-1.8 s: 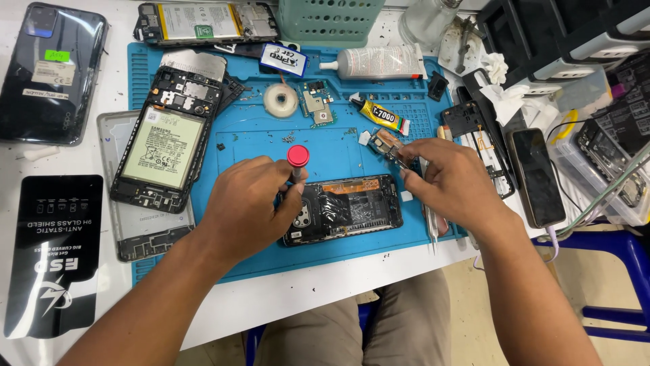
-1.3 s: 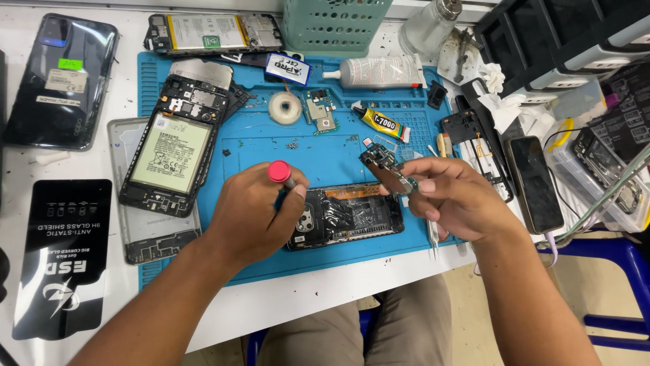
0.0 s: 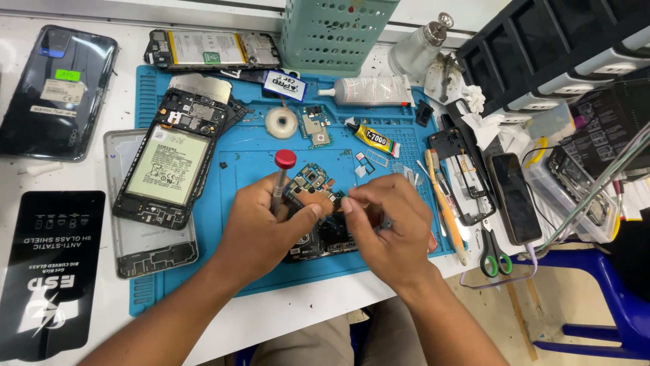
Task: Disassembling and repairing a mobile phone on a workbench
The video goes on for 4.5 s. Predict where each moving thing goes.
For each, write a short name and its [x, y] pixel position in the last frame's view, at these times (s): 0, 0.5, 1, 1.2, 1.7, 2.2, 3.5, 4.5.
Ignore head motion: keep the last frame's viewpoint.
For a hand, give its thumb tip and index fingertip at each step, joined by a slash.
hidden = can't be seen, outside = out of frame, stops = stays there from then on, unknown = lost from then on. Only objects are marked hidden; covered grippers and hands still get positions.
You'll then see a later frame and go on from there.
silver screwdriver with red cap: [278, 191] [290, 203] [297, 201] [297, 202] [294, 200] [281, 184] [277, 178] [281, 190]
phone motherboard with copper foil: [313, 192] [316, 200] [312, 207] [310, 208] [308, 207] [315, 181] [359, 171] [393, 116]
left hand: [319, 206]/[317, 205] [325, 214]/[314, 213] [325, 213]/[314, 214] [322, 213]/[315, 211] [322, 213]/[313, 214] [314, 196]/[304, 204] [296, 191]/[305, 187] [309, 201]/[313, 209]
right hand: [347, 198]/[348, 192] [339, 190]/[336, 184] [333, 187]/[331, 183] [331, 185]/[328, 187] [332, 182]/[328, 191] [341, 193]/[341, 186] [386, 187]/[386, 184] [417, 113]/[415, 118]

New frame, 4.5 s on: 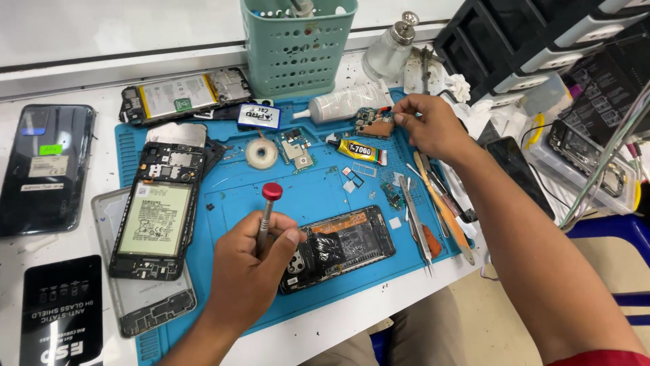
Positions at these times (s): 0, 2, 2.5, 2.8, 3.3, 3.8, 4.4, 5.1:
silver screwdriver with red cap: [264, 226] [251, 226] [252, 226] [253, 228] [257, 229] [247, 233] [242, 234] [240, 234]
left hand: [293, 232]/[299, 238] [284, 228]/[281, 222] [283, 229]/[281, 221] [284, 230]/[282, 223] [289, 233]/[286, 227] [278, 231]/[276, 227] [273, 234]/[269, 229] [271, 233]/[266, 227]
right hand: [398, 115]/[397, 121] outside unknown

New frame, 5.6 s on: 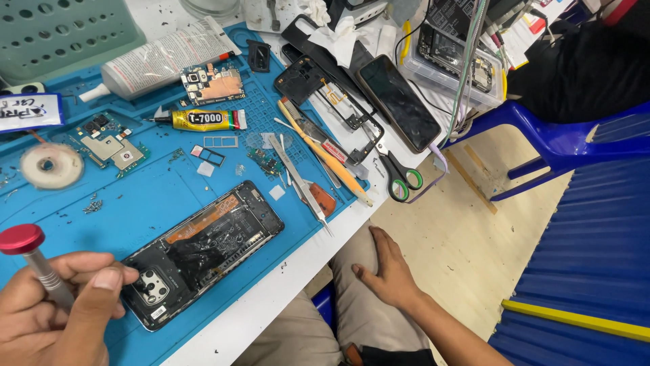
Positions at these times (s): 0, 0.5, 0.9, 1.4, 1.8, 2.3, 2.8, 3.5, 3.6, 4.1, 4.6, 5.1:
silver screwdriver with red cap: [56, 289] [58, 286] [58, 287] [69, 277] [53, 272] [67, 265] [63, 259] [61, 259] [60, 259] [54, 267] [68, 261] [92, 250]
left hand: [110, 263]/[106, 258] [112, 262]/[107, 257] [112, 263]/[108, 257] [108, 261]/[122, 253] [43, 285]/[107, 254] [62, 278]/[89, 243] [73, 282]/[77, 227] [83, 271]/[66, 236] [88, 269]/[65, 240] [94, 268]/[62, 254] [105, 268]/[85, 252] [86, 265]/[120, 243]

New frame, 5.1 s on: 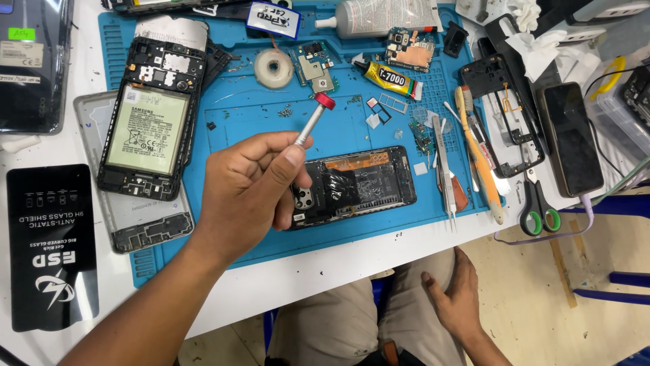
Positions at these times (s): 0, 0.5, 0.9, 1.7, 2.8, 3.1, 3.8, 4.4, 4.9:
silver screwdriver with red cap: [299, 143] [300, 155] [306, 167] [344, 202] [268, 127] [269, 128] [305, 122] [351, 149] [346, 152]
left hand: [296, 152]/[312, 148] [300, 160]/[304, 172] [305, 176]/[311, 179] [333, 206]/[343, 191] [345, 248]/[298, 250] [344, 247]/[294, 250] [322, 200]/[290, 220] [286, 154]/[289, 119] [288, 168]/[297, 145]
right hand: [428, 277]/[458, 248] [428, 277]/[456, 247] [426, 277]/[458, 247] [388, 209]/[379, 187] [300, 139]/[300, 141] [301, 142]/[304, 143] [339, 129]/[340, 132] [396, 148]/[383, 150] [401, 133]/[386, 143]

